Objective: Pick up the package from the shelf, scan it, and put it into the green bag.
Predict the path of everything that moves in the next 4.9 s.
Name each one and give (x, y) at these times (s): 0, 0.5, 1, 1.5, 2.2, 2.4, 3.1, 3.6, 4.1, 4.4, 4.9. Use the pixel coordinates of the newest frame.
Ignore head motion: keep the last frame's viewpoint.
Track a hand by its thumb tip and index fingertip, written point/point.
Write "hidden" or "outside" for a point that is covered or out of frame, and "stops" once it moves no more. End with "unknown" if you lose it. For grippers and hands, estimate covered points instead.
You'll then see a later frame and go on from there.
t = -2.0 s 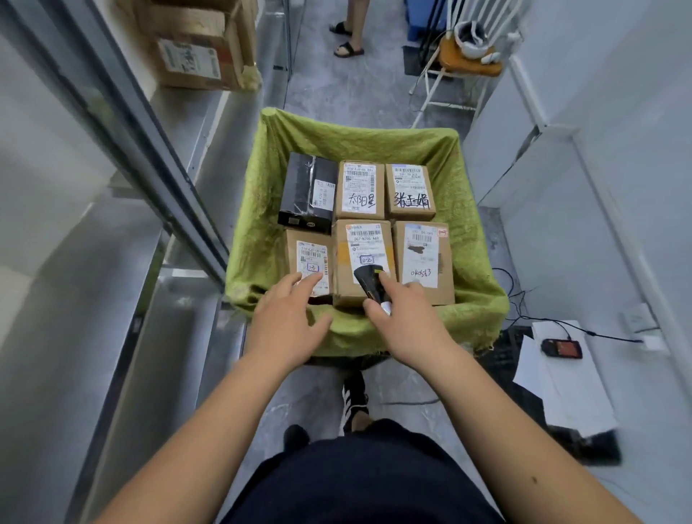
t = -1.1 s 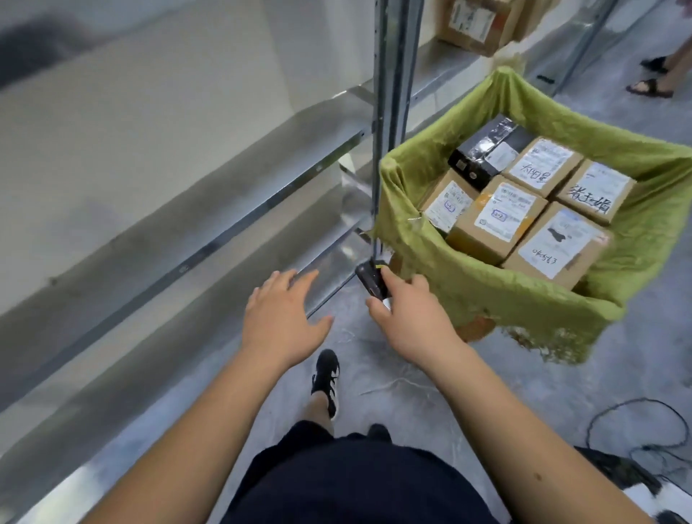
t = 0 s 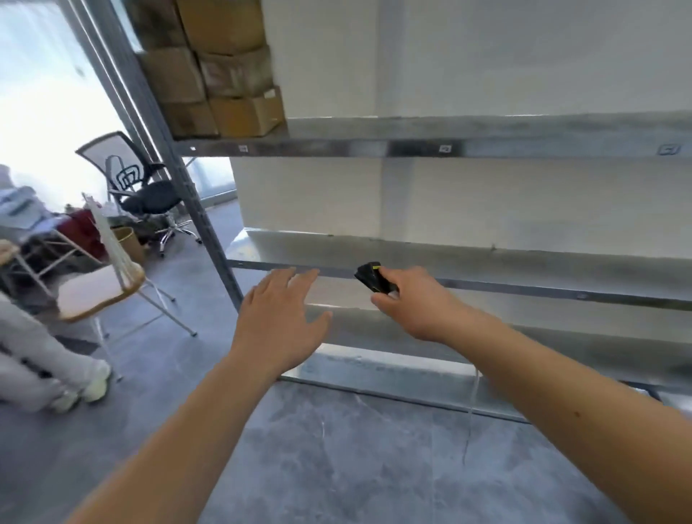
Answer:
black handheld barcode scanner: (375, 279) (293, 174) (258, 78) (249, 19) (263, 14) (281, 6) (383, 97) (379, 107) (361, 104) (351, 112) (349, 127)
small cardboard box with yellow tape and a large label: (222, 24) (222, 24) (222, 24) (223, 17) (233, 18) outside (346, 75) (351, 84) (361, 80) stops
left hand: (329, 309)/(314, 267) (257, 194)/(247, 159) (234, 101)/(224, 66) (219, 21)/outside (237, 17)/outside outside (344, 100)/(337, 40) (346, 122)/(342, 62) (355, 121)/(354, 61) stops
right hand: (373, 293)/(378, 290) (290, 187)/(300, 192) (254, 87)/(258, 91) (246, 28)/(258, 36) (259, 22)/(268, 32) (276, 17)/(285, 26) (378, 105)/(383, 112) (375, 114)/(378, 127) (359, 107)/(362, 113) (345, 115)/(354, 120) (342, 131)/(355, 126)

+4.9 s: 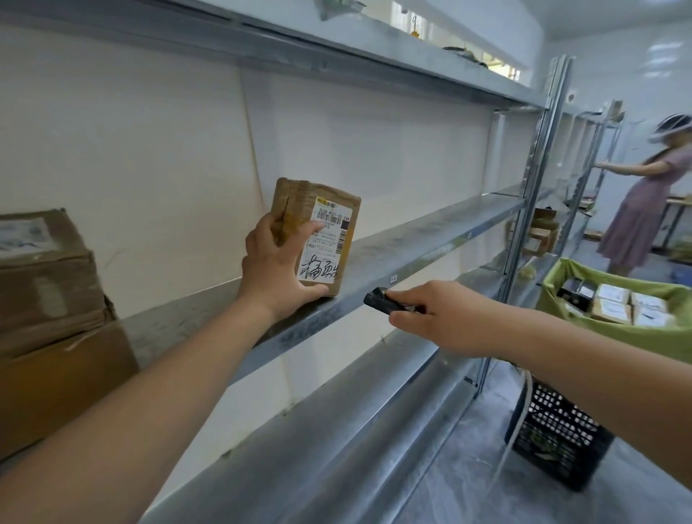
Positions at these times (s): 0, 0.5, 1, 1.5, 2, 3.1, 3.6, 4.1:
black handheld barcode scanner: (384, 301) (498, 291) (673, 345) outside (641, 298) (623, 283) (614, 283) (597, 285)
small cardboard box with yellow tape and a large label: (316, 239) (452, 246) (634, 305) (655, 322) (598, 278) (588, 284) (584, 290) (588, 281)
left hand: (332, 290)/(320, 224) (464, 302)/(448, 227) (649, 356)/(619, 289) (672, 358)/(636, 310) (604, 300)/(591, 270) (588, 293)/(578, 281) (577, 298)/(578, 292) (578, 284)/(571, 275)
right hand: (390, 311)/(377, 297) (499, 301)/(487, 296) (664, 350)/(651, 335) outside/(687, 350) (640, 299)/(636, 297) (622, 282)/(619, 285) (612, 284)/(610, 286) (596, 285)/(598, 283)

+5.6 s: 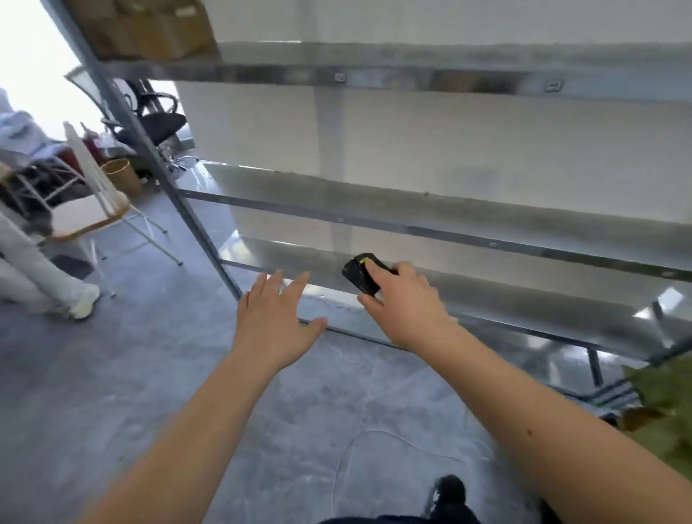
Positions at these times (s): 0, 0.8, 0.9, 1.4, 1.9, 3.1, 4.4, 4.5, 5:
black handheld barcode scanner: (364, 274) (202, 136) (197, 117) (171, 52) (161, 3) outside (268, 45) (262, 46) (240, 45)
worn brown cardboard box with label marked 2-4: (151, 5) (151, 5) (151, 5) (151, 5) outside outside (285, 4) (283, 2) (261, 3)
left hand: (326, 314)/(303, 268) (169, 159)/(148, 114) (165, 139)/(145, 96) (147, 70)/(131, 33) outside outside (273, 41)/outside (270, 40)/outside (246, 43)/outside
right hand: (360, 291)/(368, 259) (204, 153)/(207, 128) (199, 133)/(201, 108) (171, 64)/(172, 38) (160, 17)/outside outside (261, 46)/(274, 47) (255, 47)/(268, 47) (231, 50)/(248, 41)

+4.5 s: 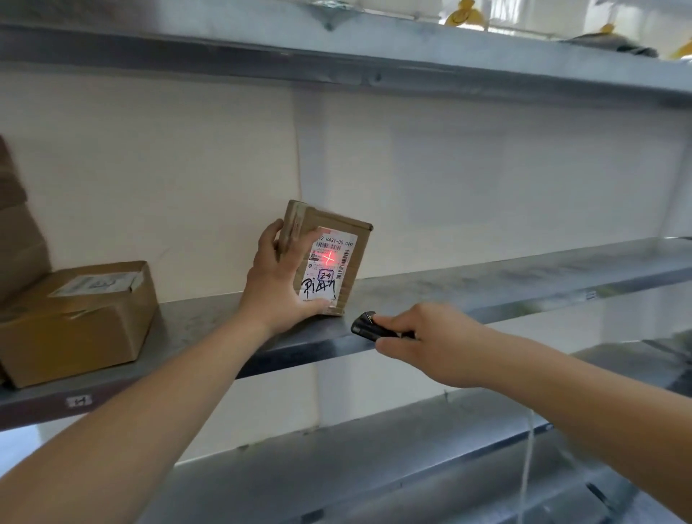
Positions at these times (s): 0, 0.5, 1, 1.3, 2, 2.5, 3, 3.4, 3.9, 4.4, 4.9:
black handheld barcode scanner: (373, 327) (342, 334) (455, 420) outside outside outside outside outside outside outside outside
worn brown cardboard box with label marked 2-4: (327, 258) (284, 264) (343, 351) (476, 523) outside outside outside outside outside outside outside
left hand: (336, 306)/(321, 226) (303, 317)/(285, 232) (363, 424)/(356, 290) outside/(486, 422) outside outside outside outside outside outside outside
right hand: (377, 335)/(368, 323) (341, 348)/(340, 323) (440, 440)/(451, 396) outside outside outside outside outside outside outside outside

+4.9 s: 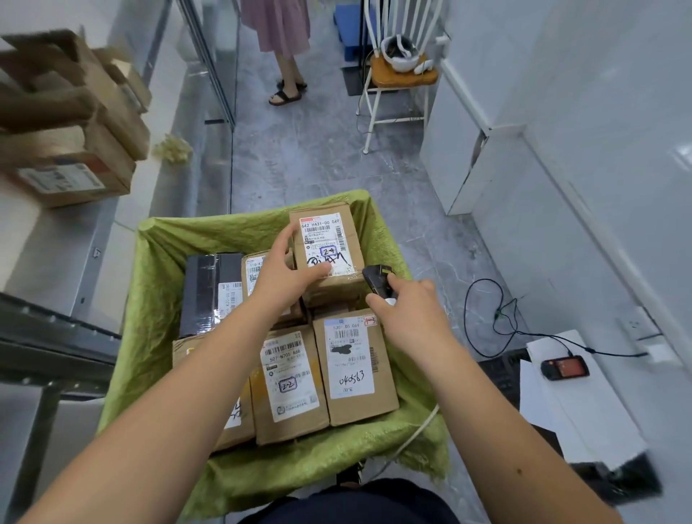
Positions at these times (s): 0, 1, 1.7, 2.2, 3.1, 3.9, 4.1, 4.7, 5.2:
black handheld barcode scanner: (379, 281) outside outside hidden hidden hidden hidden hidden hidden
worn brown cardboard box with label marked 2-4: (328, 250) (330, 264) stops
left hand: (329, 270)/(299, 224) outside outside unknown
right hand: (371, 291)/(391, 272) outside outside unknown

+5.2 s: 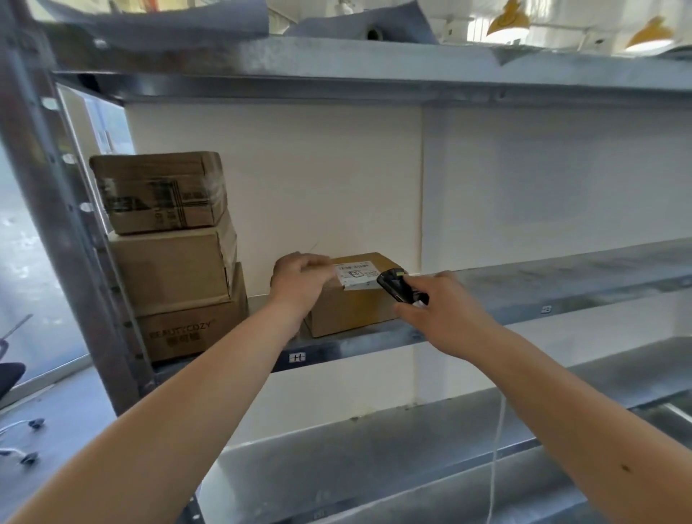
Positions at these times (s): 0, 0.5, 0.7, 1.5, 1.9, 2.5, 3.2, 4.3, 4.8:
black handheld barcode scanner: (398, 287) (404, 284) (405, 287) (428, 318) (428, 339) (480, 326) outside outside outside
wide yellow-taped cardboard box with a small label: (353, 293) (361, 285) (367, 281) (380, 281) (379, 280) (427, 284) outside outside outside
left hand: (339, 271)/(338, 262) (364, 292)/(330, 241) (372, 307)/(343, 253) (383, 323)/(366, 260) (382, 324)/(365, 260) (435, 329)/(414, 256) outside outside outside
right hand: (397, 301)/(399, 285) (400, 295)/(407, 270) (403, 298)/(406, 275) (431, 328)/(422, 312) (427, 352)/(421, 333) (479, 338)/(475, 320) outside outside outside

